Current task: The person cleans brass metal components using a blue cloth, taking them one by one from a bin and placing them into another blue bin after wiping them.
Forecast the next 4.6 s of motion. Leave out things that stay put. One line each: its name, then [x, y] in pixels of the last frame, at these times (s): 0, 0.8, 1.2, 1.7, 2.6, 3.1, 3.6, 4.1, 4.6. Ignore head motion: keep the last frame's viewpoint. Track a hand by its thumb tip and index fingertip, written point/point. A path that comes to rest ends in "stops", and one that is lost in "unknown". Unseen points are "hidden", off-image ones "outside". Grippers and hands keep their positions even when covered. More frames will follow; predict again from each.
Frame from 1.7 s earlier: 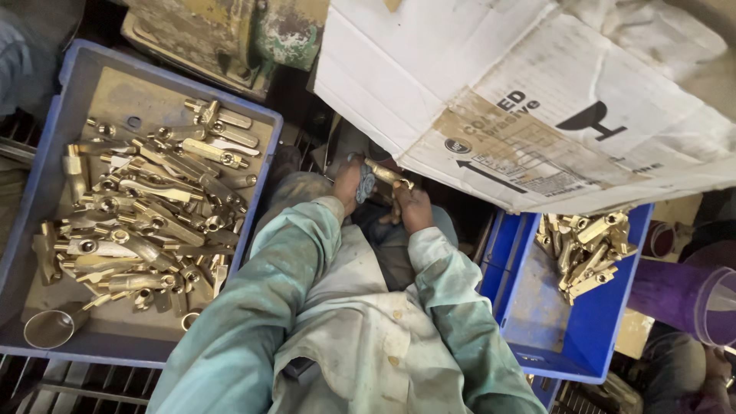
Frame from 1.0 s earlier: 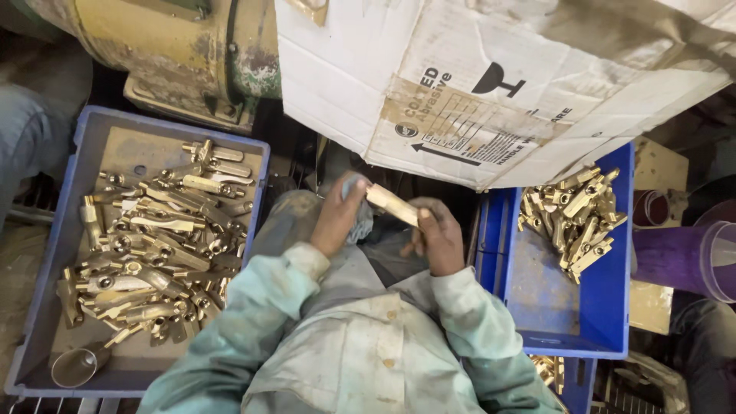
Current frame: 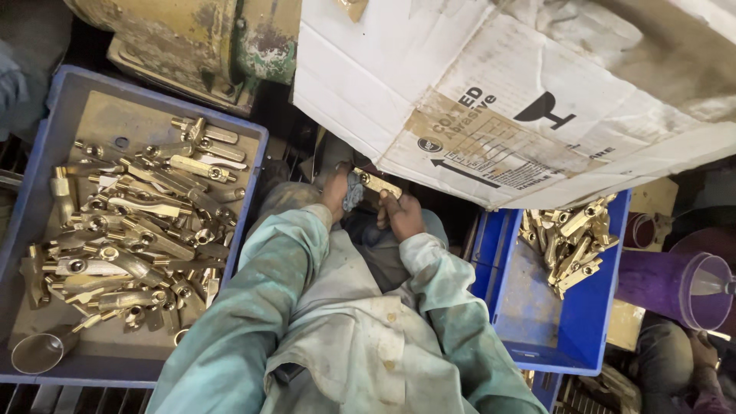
blue cloth: [353, 193] [338, 189] [339, 188] [350, 189] [364, 222] [334, 233] [278, 224] [231, 216] [316, 199]
brass handle piece: [378, 184] [360, 178] [360, 177] [373, 181] [401, 203] [358, 212] [148, 224] [134, 225] [118, 227]
left hand: [347, 162]/[357, 171] [329, 162]/[338, 169] [330, 162]/[339, 169] [341, 161]/[353, 171] [356, 192]/[368, 188] [338, 225]/[343, 208] [247, 221]/[239, 203] [236, 199]/[223, 189] [321, 210]/[319, 185]
right hand: [383, 193]/[382, 205] [364, 183]/[365, 197] [363, 181]/[365, 192] [374, 185]/[373, 198] [420, 226]/[419, 217] [420, 254]/[421, 230] [557, 266]/[555, 264] [567, 256]/[573, 265] [578, 283]/[571, 268]

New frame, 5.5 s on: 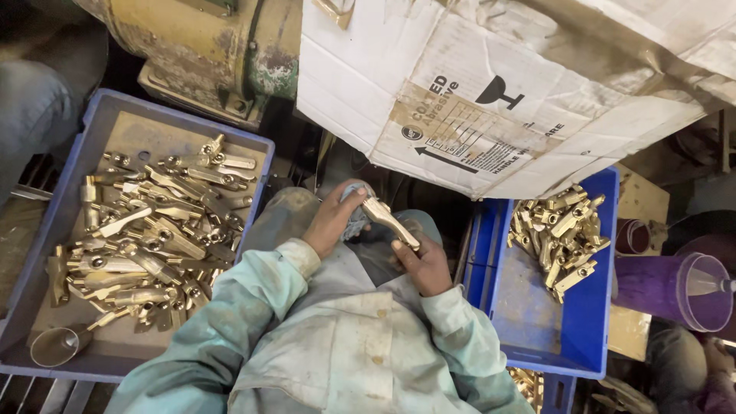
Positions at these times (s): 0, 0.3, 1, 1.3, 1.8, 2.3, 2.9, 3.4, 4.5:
blue cloth: [357, 210] [354, 210] [351, 196] [348, 195] [341, 193] [343, 193] [357, 197] [360, 215] [354, 197]
brass handle piece: [390, 222] [380, 203] [369, 187] [366, 185] [356, 182] [358, 182] [375, 188] [397, 208] [378, 191]
left hand: [362, 191]/[370, 194] [354, 177]/[365, 190] [343, 169]/[355, 180] [341, 170]/[350, 179] [328, 172]/[340, 175] [332, 169]/[341, 175] [344, 168]/[357, 177] [353, 192]/[362, 184] [347, 167]/[361, 185]
right hand: [394, 241]/[392, 243] [393, 221]/[389, 232] [377, 194]/[376, 207] [374, 191]/[372, 204] [364, 184]/[364, 197] [368, 185]/[367, 191] [381, 193]/[378, 207] [416, 229]/[415, 210] [380, 199]/[382, 211]

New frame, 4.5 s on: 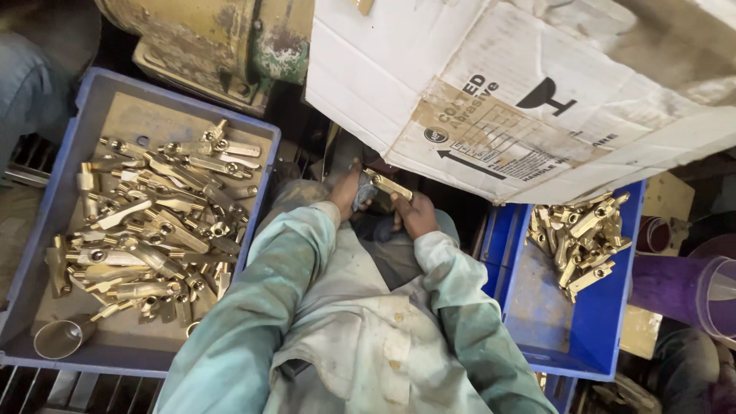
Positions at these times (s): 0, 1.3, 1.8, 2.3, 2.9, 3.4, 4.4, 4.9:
blue cloth: [365, 191] [350, 183] [364, 188] [368, 192] [342, 219] [342, 211] [342, 197] [395, 216]
brass handle piece: [390, 186] [370, 173] [386, 179] [393, 182] [380, 210] hidden hidden hidden
brass handle piece: hidden hidden hidden hidden hidden hidden [554, 268] [431, 231]
left hand: [358, 159]/[372, 178] [341, 159]/[349, 165] [354, 158]/[364, 169] [359, 155]/[376, 174] [334, 204]/[344, 196] [192, 224]/[191, 206] [350, 205]/[347, 182] [408, 197]/[417, 200]
right hand: [393, 195]/[394, 208] [374, 177]/[376, 187] [388, 182]/[387, 190] [395, 187]/[392, 198] [437, 242]/[435, 219] [556, 266]/[552, 264] [556, 285]/[550, 274] [440, 257]/[449, 238]

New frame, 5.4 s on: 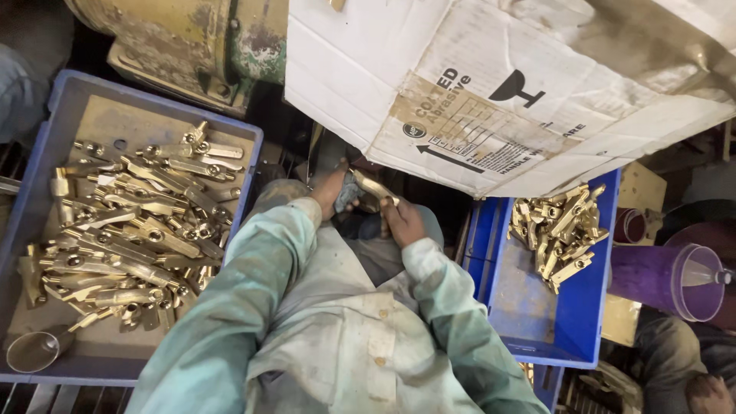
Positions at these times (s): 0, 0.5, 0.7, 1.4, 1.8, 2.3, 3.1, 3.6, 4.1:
blue cloth: [347, 193] [347, 187] [344, 186] [334, 182] [339, 180] [350, 185] [360, 206] [348, 190] [341, 184]
brass handle piece: [374, 187] [368, 177] [364, 174] [352, 170] [357, 169] [371, 176] [393, 213] [373, 182] [363, 172]
left hand: [345, 159]/[359, 180] [337, 155]/[352, 171] [339, 155]/[348, 169] [325, 156]/[333, 167] [330, 156]/[338, 163] [339, 155]/[350, 169] [367, 179]/[375, 184] [343, 158]/[358, 176] [336, 153]/[346, 167]
right hand: [385, 200]/[384, 214] [376, 186]/[375, 199] [375, 185]/[371, 196] [361, 177]/[362, 188] [366, 180]/[367, 188] [379, 184]/[376, 199] [425, 214]/[400, 236] [381, 189]/[380, 202] [370, 178]/[367, 192]

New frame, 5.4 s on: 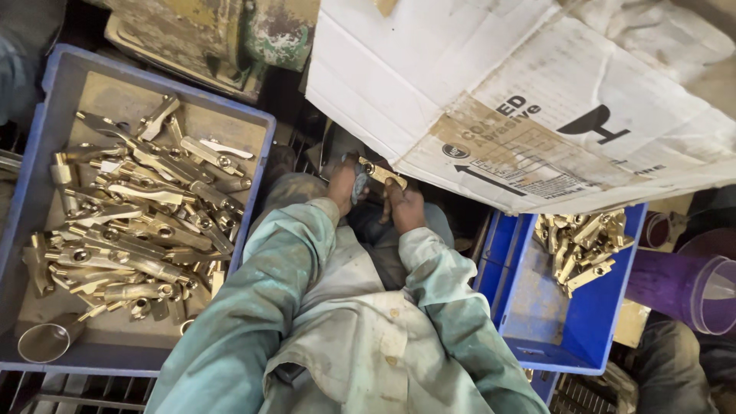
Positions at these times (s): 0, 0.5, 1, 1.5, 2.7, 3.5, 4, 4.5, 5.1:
blue cloth: [359, 184] [364, 188] [371, 246] [322, 225] [275, 184] [414, 248] [368, 208] [361, 186] [351, 183]
brass handle piece: [383, 175] [390, 179] [415, 232] [361, 217] [144, 217] stops
brass handle piece: hidden hidden hidden hidden hidden [475, 266] [406, 212] [388, 181] [374, 169]
left hand: [354, 150]/[363, 165] [356, 149]/[371, 171] [365, 233]/[377, 206] [319, 226]/[326, 210] [294, 191]/[282, 167] [417, 222]/[432, 222] [372, 178]/[388, 191] [354, 151]/[368, 169] [346, 149]/[354, 161]
right hand: [388, 180]/[383, 194] [395, 186]/[390, 201] [437, 254]/[435, 233] [449, 258]/[445, 244] [518, 232]/[527, 236] [472, 277]/[478, 240] [417, 237]/[412, 244] [395, 190]/[392, 204] [382, 180]/[380, 193]

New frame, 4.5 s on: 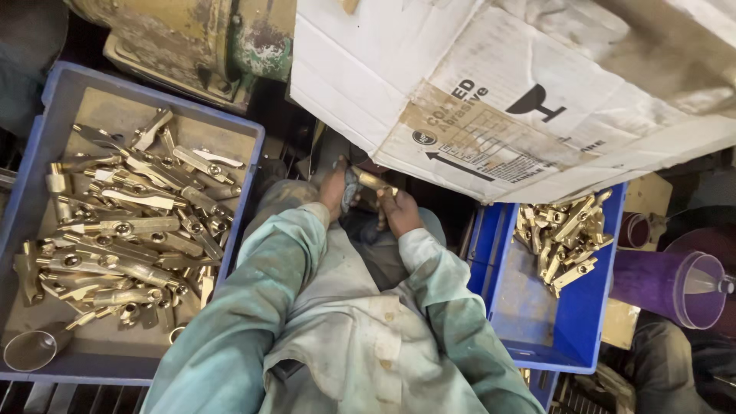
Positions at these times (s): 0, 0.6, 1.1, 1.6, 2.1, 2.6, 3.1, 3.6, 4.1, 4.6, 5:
blue cloth: [350, 190] [340, 187] [335, 184] [340, 186] [352, 188] [351, 193] [369, 226] [352, 202] [347, 189] [357, 194] [366, 211]
brass handle piece: [375, 183] [361, 173] [356, 170] [360, 172] [375, 178] [378, 184] [412, 232] [385, 196] [371, 177] [390, 188] [402, 215]
left hand: [341, 156]/[356, 173] [334, 155]/[342, 166] [328, 157]/[338, 168] [331, 156]/[340, 164] [346, 158]/[356, 166] [345, 154]/[365, 174] [369, 218]/[377, 197] [354, 174]/[364, 179] [344, 162]/[350, 170] [352, 166]/[365, 169] [371, 181]/[381, 178]
right hand: [381, 191]/[380, 204] [369, 182]/[368, 195] [364, 178]/[365, 189] [367, 179]/[368, 190] [380, 185]/[376, 197] [383, 190]/[381, 203] [431, 256]/[434, 227] [397, 209]/[396, 215] [383, 182]/[380, 189] [409, 210]/[413, 200] [436, 225]/[405, 238]

